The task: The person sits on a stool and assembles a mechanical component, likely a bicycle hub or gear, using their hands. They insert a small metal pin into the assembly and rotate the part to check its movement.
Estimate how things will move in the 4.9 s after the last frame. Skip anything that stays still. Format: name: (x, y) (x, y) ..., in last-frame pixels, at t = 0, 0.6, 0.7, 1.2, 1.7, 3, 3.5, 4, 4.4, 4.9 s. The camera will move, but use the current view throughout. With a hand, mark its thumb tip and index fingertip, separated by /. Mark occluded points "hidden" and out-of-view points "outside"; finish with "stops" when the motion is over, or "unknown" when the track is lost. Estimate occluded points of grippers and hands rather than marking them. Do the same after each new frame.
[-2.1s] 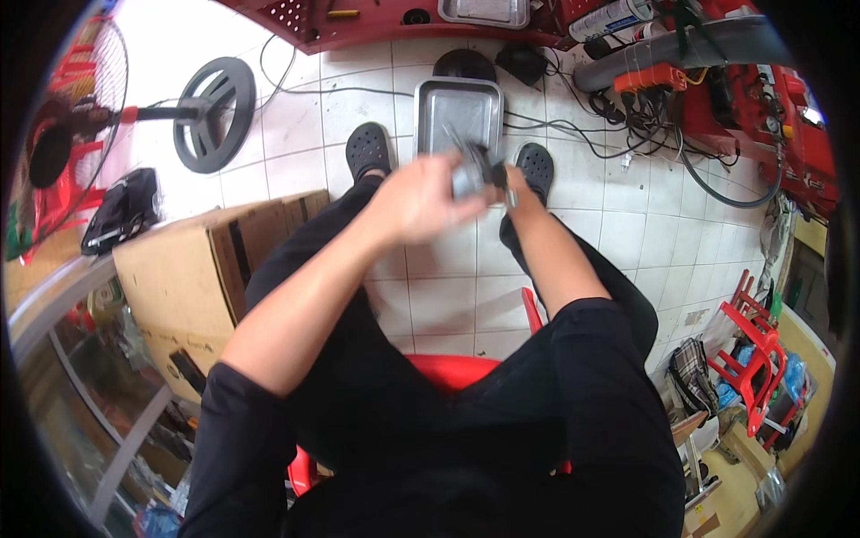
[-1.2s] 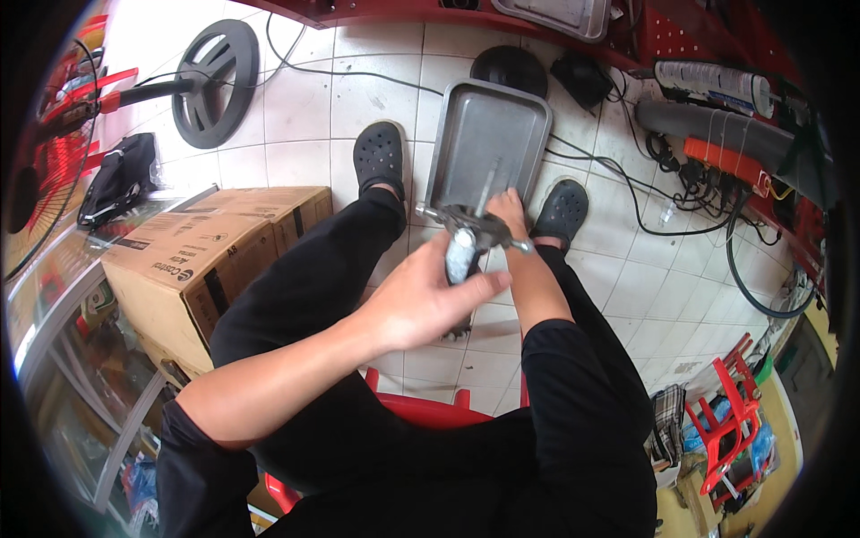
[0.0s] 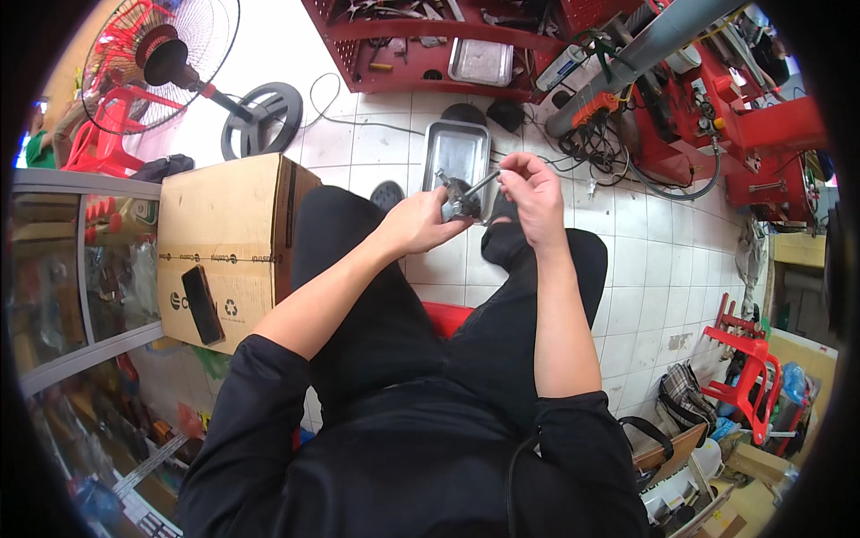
metal gear and shaft assembly: (460, 200) (457, 190) (458, 189) (456, 187) (453, 186) (447, 175) (452, 179) stops
small metal nut: (500, 171) (494, 166) (494, 166) (495, 160) (487, 167) (472, 146) (482, 153) hidden hidden hidden
left hand: (467, 222)/(446, 205) (462, 209)/(441, 196) (462, 208)/(441, 196) (460, 205)/(453, 192) (457, 205)/(445, 191) (452, 194)/(451, 180) stops
right hand: (507, 173)/(505, 163) (497, 171)/(494, 162) (497, 169)/(493, 160) (504, 168)/(494, 151) (522, 170)/(504, 172) (534, 157)/(500, 163) (546, 150)/(510, 145) stops

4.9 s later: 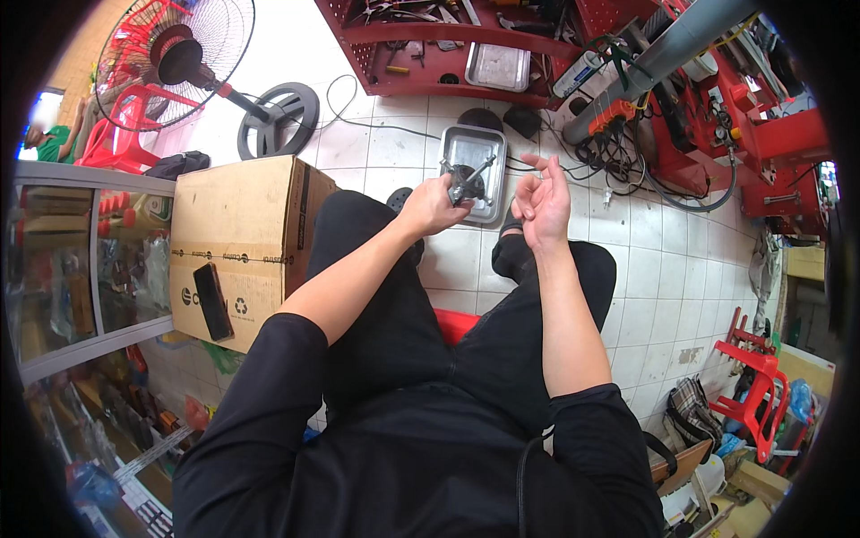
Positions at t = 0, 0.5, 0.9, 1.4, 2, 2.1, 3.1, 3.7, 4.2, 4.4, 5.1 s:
right hand: (557, 158)/(522, 153) (549, 157)/(517, 156) (552, 157)/(520, 159) (550, 153)/(512, 161) (548, 155)/(511, 153) (547, 155)/(511, 153) (546, 156)/(509, 158) (533, 159)/(506, 158) (499, 189)/(491, 178) (494, 189)/(488, 179) (481, 188)/(481, 181)

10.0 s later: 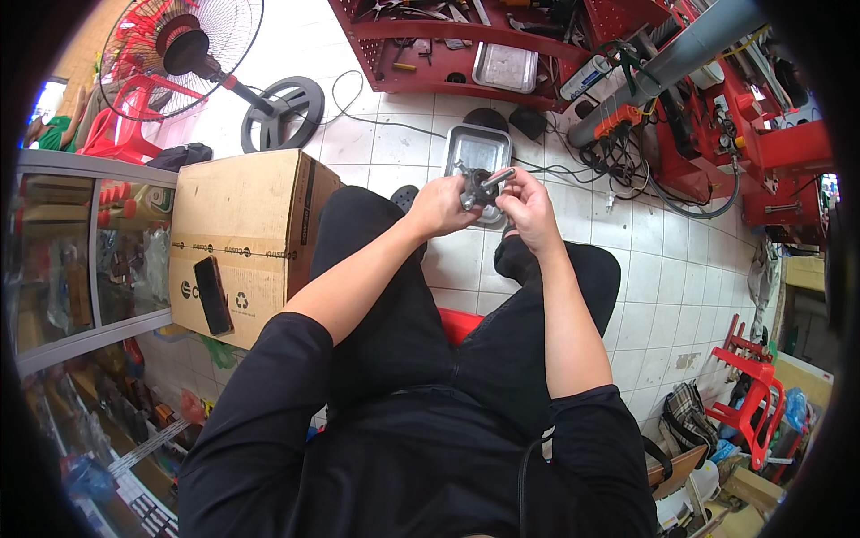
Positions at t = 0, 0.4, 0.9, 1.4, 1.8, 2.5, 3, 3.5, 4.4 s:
right hand: (499, 198)/(491, 182) (499, 196)/(495, 186) (499, 195)/(493, 182) (497, 201)/(489, 182) (499, 196)/(494, 185) (493, 197)/(491, 189) (514, 190)/(516, 173) (508, 196)/(500, 192) (508, 200)/(501, 189)

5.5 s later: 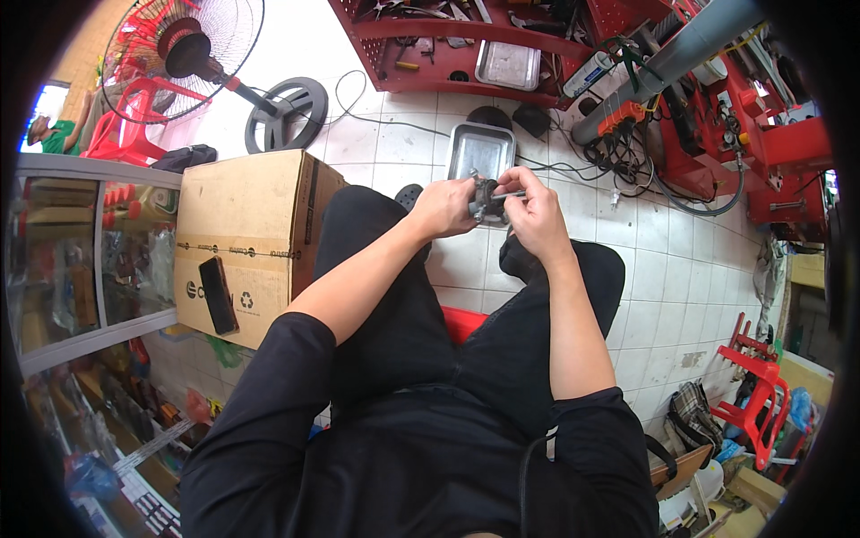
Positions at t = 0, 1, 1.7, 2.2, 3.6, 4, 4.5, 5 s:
metal gear and shaft assembly: (485, 198) (484, 199) (483, 198) (482, 198) (485, 199) (469, 176) (454, 176) (448, 169)
left hand: (478, 214)/(480, 181) (473, 210)/(474, 190) (476, 210)/(477, 186) (477, 214)/(480, 185) (478, 210)/(482, 184) (480, 194)/(472, 181) (452, 153)/(463, 163) (439, 141)/(457, 160)
right hand: (510, 199)/(503, 186) (504, 205)/(506, 188) (504, 201)/(508, 189) (506, 204)/(507, 189) (498, 202)/(500, 198) (520, 173)/(520, 168) (468, 215)/(477, 185) (460, 206)/(455, 217)

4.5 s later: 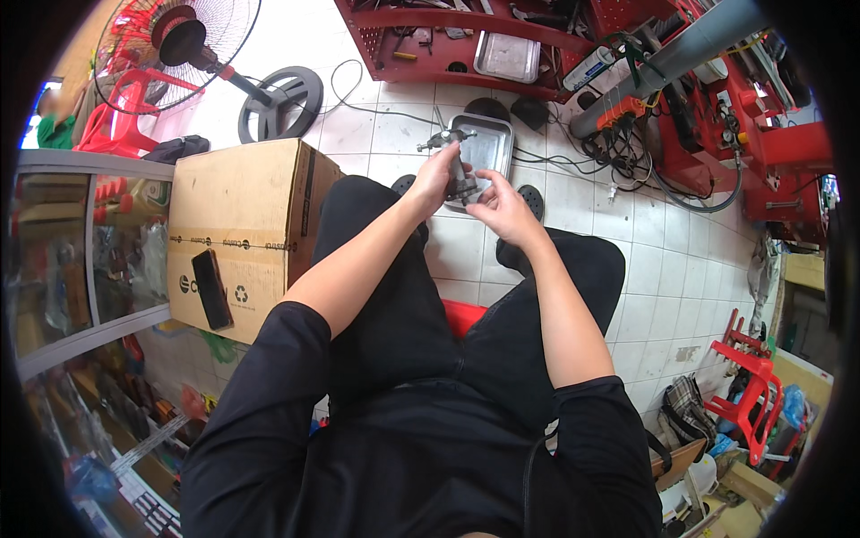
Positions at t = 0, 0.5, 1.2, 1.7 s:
metal gear and shaft assembly: (456, 167) (450, 160) (457, 163) (475, 169)
left hand: (454, 143)/(464, 154) (441, 131)/(459, 151) (461, 136)/(464, 144) (481, 160)/(480, 160)
right hand: (470, 207)/(478, 177) (462, 197)/(456, 209) (455, 198)/(454, 214) (446, 209)/(458, 231)

